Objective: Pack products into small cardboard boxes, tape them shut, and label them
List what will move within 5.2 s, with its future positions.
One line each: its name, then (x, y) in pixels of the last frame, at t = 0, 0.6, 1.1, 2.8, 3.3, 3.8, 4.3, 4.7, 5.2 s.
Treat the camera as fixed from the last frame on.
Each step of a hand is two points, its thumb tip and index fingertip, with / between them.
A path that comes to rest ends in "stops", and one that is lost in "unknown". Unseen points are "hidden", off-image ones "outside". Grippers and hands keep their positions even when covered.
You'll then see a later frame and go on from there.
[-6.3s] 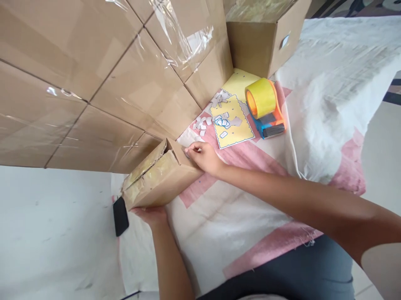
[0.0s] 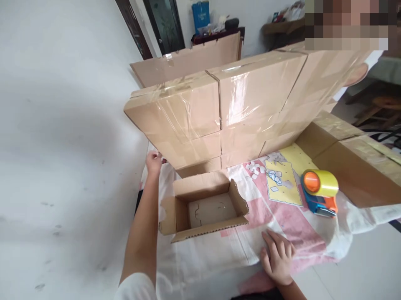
small cardboard box: (204, 208) (204, 208) (204, 208) (211, 215) (210, 210) (214, 220) (212, 222) stops
tape dispenser with yellow tape: (320, 192) (320, 192) (320, 192) (320, 192) (320, 192) (311, 206) (274, 254) (295, 246) (318, 224)
white and brown snack packet: hidden (158, 196) (220, 218) hidden hidden hidden (212, 213) stops
right hand: (266, 247)/(263, 236) (263, 246)/(262, 240) (265, 248)/(263, 242) (240, 216)/(231, 196) (339, 190)/(344, 188) (316, 209)/(313, 199) (299, 286)/(274, 251) (353, 277)/(312, 270) (376, 253)/(336, 246)

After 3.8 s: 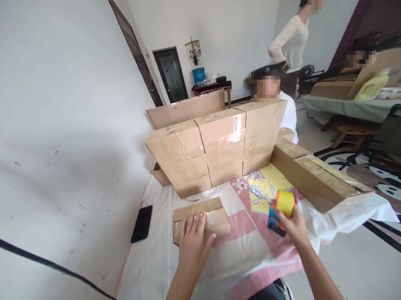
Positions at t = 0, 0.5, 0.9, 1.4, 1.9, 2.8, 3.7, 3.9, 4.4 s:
tape dispenser with yellow tape: (281, 212) (247, 248) (261, 239) (273, 217) (316, 289) (275, 210) stops
left hand: (210, 233)/(208, 214) (245, 254)/(233, 217) (256, 247)/(257, 246) (258, 252)/(258, 270) (199, 254)/(199, 255) (212, 266)/(208, 249) (207, 232)/(198, 210) (207, 232)/(203, 212) (207, 233)/(208, 217)
right hand: (274, 207)/(276, 202) (250, 253)/(239, 235) (276, 236)/(260, 243) (290, 221)/(279, 226) (322, 244)/(328, 289) (212, 249)/(208, 244) (214, 210)/(215, 207) (211, 209)/(206, 199) (224, 198)/(226, 186)

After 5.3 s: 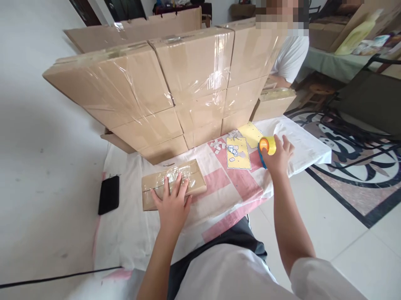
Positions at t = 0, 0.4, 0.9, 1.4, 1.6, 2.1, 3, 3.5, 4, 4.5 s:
small white label sticker: hidden hidden hidden hidden (236, 151) (240, 151) (206, 175) (204, 178) (207, 182) (205, 189)
right hand: (263, 148)/(271, 137) (236, 151)/(234, 151) (237, 153)/(235, 153) (237, 154)/(235, 153) (237, 153)/(235, 152) (240, 150)/(238, 150) (204, 176)/(204, 177) (207, 180)/(201, 177) (208, 198)/(206, 182) (195, 212)/(206, 171)

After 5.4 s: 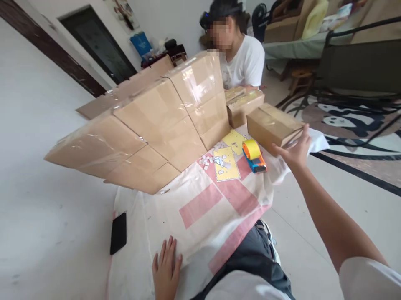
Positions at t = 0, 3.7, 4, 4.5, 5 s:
small cardboard box: (274, 127) hidden hidden hidden (252, 122)
small cardboard box: hidden (103, 214) (120, 269) (110, 279) (134, 259)
yellow snack box: hidden (123, 180) (125, 177) (56, 209) (88, 217)
left hand: (178, 256)/(178, 239) (107, 241)/(106, 229) (113, 273)/(100, 273) outside (104, 283)/(108, 286)
right hand: (272, 143)/(308, 124) (112, 189)/(117, 182) (120, 187)/(124, 180) (66, 205)/(63, 189) unknown

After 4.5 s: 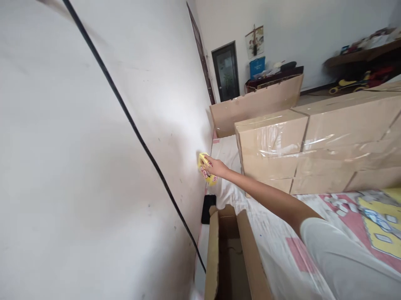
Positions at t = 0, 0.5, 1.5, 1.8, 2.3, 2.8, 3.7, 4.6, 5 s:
small cardboard box: (233, 257) (270, 262) (308, 274) (307, 265) (311, 255) (310, 253) (300, 239) (316, 252) (316, 252)
yellow snack box: (206, 168) (226, 189) (293, 258) (306, 254) (316, 255) (316, 255) hidden hidden hidden
left hand: (218, 275)/(209, 262) (239, 259)/(234, 263) (246, 244)/(245, 246) (251, 239)/(245, 229) (268, 252)/(269, 238) (265, 249)/(270, 249) (307, 270)/(292, 239) (367, 289)/(351, 248) outside

